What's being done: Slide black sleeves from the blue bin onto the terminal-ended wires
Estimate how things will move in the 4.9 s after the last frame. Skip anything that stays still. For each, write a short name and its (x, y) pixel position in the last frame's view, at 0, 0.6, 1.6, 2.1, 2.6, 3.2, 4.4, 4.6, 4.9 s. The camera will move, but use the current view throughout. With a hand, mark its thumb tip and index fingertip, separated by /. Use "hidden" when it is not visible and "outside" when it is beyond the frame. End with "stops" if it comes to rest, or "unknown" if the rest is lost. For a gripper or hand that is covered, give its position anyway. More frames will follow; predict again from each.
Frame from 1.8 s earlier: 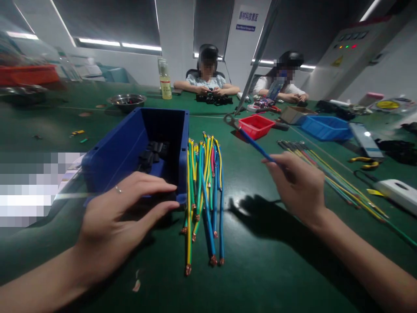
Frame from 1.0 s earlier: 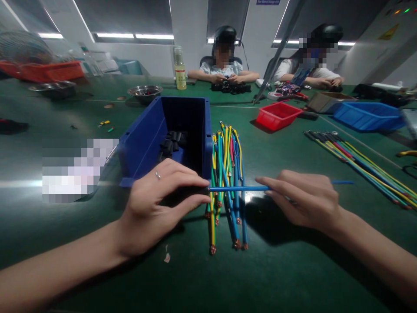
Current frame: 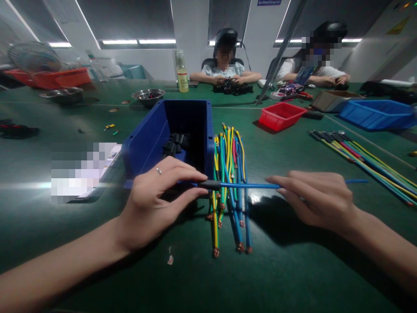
long thin blue wire: hidden (266, 194) hidden hidden (287, 193) (296, 192) (296, 187) hidden hidden
black sleeve: (210, 185) (215, 194) (217, 193) (214, 192) (214, 192) (213, 191) (209, 190) (211, 185) (214, 187)
left hand: (202, 190)/(204, 180) (210, 202)/(210, 176) (207, 199)/(210, 190) (204, 198)/(209, 190) (202, 196)/(208, 188) (200, 197)/(206, 190) (199, 190)/(204, 190) (194, 185)/(204, 185) (204, 195)/(209, 181)
right hand: (279, 188)/(269, 183) (277, 191)/(269, 184) (276, 189)/(268, 181) (270, 192)/(262, 185) (267, 193)/(259, 188) (268, 193)/(259, 185) (267, 193)/(261, 189) (267, 191)/(263, 185) (268, 192)/(264, 190)

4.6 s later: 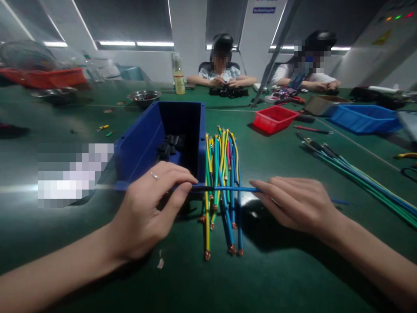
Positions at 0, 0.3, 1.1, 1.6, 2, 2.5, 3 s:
long thin blue wire: hidden hidden (287, 145) (321, 185) (344, 181) (315, 154) (315, 154)
black sleeve: (203, 188) (206, 189) (270, 119) (279, 146) (301, 144) hidden hidden
left hand: (186, 188)/(196, 187) (195, 197)/(200, 183) (195, 196)/(182, 183) (186, 195)/(181, 184) unknown
right hand: (259, 193)/(254, 187) (260, 195)/(255, 192) (292, 153)/(303, 168) (298, 169)/(303, 171) (318, 166)/(321, 167) (285, 163)/(275, 164) (251, 181)/(230, 167)

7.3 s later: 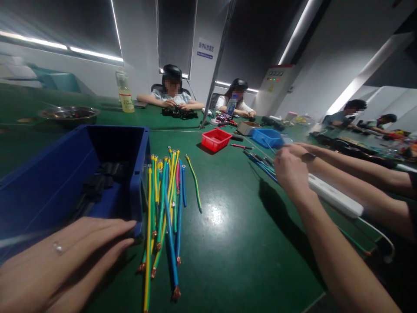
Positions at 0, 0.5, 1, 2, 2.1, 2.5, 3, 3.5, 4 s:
blue double wire with ring terminal: hidden hidden (210, 189) (192, 218) (192, 221) (193, 224) (188, 232) (195, 222) (194, 223)
black sleeve: hidden hidden hidden (125, 235) (127, 235) (134, 234) (141, 234) (148, 233) (157, 236)
right hand: (274, 165)/(274, 164) (269, 162)/(266, 161) (219, 199)/(201, 198) (195, 217)/(203, 230) (195, 220)/(202, 233) (197, 223)/(205, 235) (192, 233)/(201, 240) (197, 220)/(203, 234) (194, 225)/(203, 234)

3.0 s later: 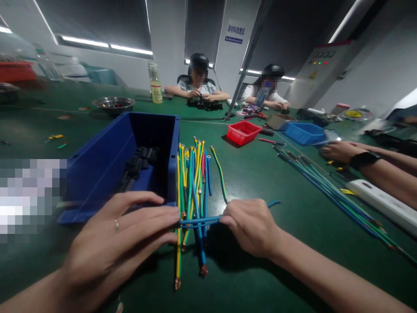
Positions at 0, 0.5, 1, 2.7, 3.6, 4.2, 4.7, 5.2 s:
blue double wire with ring terminal: (218, 219) (225, 210) (224, 212) (280, 166) hidden hidden hidden hidden
short yellow-green wire: (221, 173) (221, 173) (221, 173) (219, 167) (225, 190) (208, 204) (241, 174) hidden
black sleeve: (176, 212) (181, 213) (189, 217) (253, 148) hidden hidden hidden hidden
black sleeve: hidden hidden hidden hidden hidden (159, 209) (221, 164) hidden
left hand: (166, 237)/(177, 211) (158, 220)/(169, 207) (166, 228)/(173, 210) (140, 215)/(148, 210) (162, 201)/(163, 185) (168, 218)/(174, 203) (151, 195)/(150, 172) (158, 205)/(156, 215)
right hand: (225, 220)/(230, 229) (229, 210)/(232, 224) (226, 213)/(232, 224) (222, 165)/(227, 166) (235, 193)/(225, 193) (223, 207)/(208, 206) (243, 184)/(243, 185) (217, 181)/(213, 177)

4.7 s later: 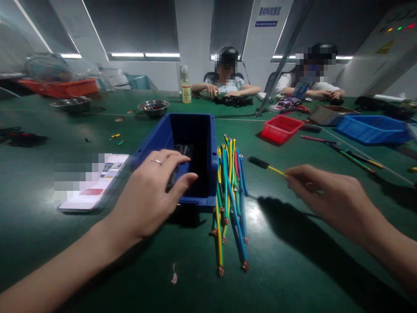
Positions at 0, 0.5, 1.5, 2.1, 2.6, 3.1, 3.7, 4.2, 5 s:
short blue wire with ring terminal: (244, 177) (244, 166) (245, 167) (236, 186) (317, 171) hidden hidden hidden hidden
thick blue wire with flat lug: (243, 206) (243, 206) (243, 206) (243, 206) (243, 206) (271, 173) (274, 170) (260, 177) (269, 189)
black sleeve: hidden hidden (195, 177) (205, 185) (302, 165) hidden hidden hidden hidden
black sleeve: hidden hidden hidden hidden hidden hidden (194, 186) (192, 174) (201, 188)
left hand: (201, 188)/(193, 167) (202, 197)/(196, 206) (196, 180)/(204, 169) (201, 189)/(210, 177) (181, 184)/(186, 174) (180, 211)/(192, 205) (194, 187)/(185, 185) (190, 177)/(176, 175) (196, 201)/(202, 194)
right hand: (287, 185)/(285, 186) (253, 180)/(247, 175) (271, 173)/(262, 170) (267, 192)/(251, 188) (328, 192)/(323, 184) (264, 172)/(265, 174) (281, 173)/(273, 172) (276, 179)/(269, 177) (304, 207)/(280, 183)

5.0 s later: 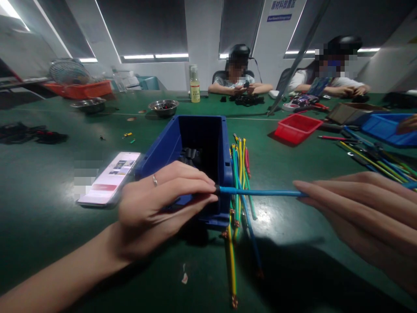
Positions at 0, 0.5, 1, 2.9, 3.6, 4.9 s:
short red wire: (248, 161) (248, 161) (248, 161) (300, 159) (266, 213) (259, 220)
black sleeve: (214, 189) (222, 198) (245, 178) hidden hidden hidden
left hand: (209, 202)/(216, 194) (218, 210)/(226, 202) (215, 202)/(206, 167) (205, 212)/(204, 194) (216, 216)/(235, 202) (227, 226)/(243, 216)
right hand: (330, 215)/(302, 188) (289, 199)/(276, 199) (300, 183)/(295, 178) (293, 169)/(288, 163) (283, 223)/(260, 212) (262, 221)/(255, 229)

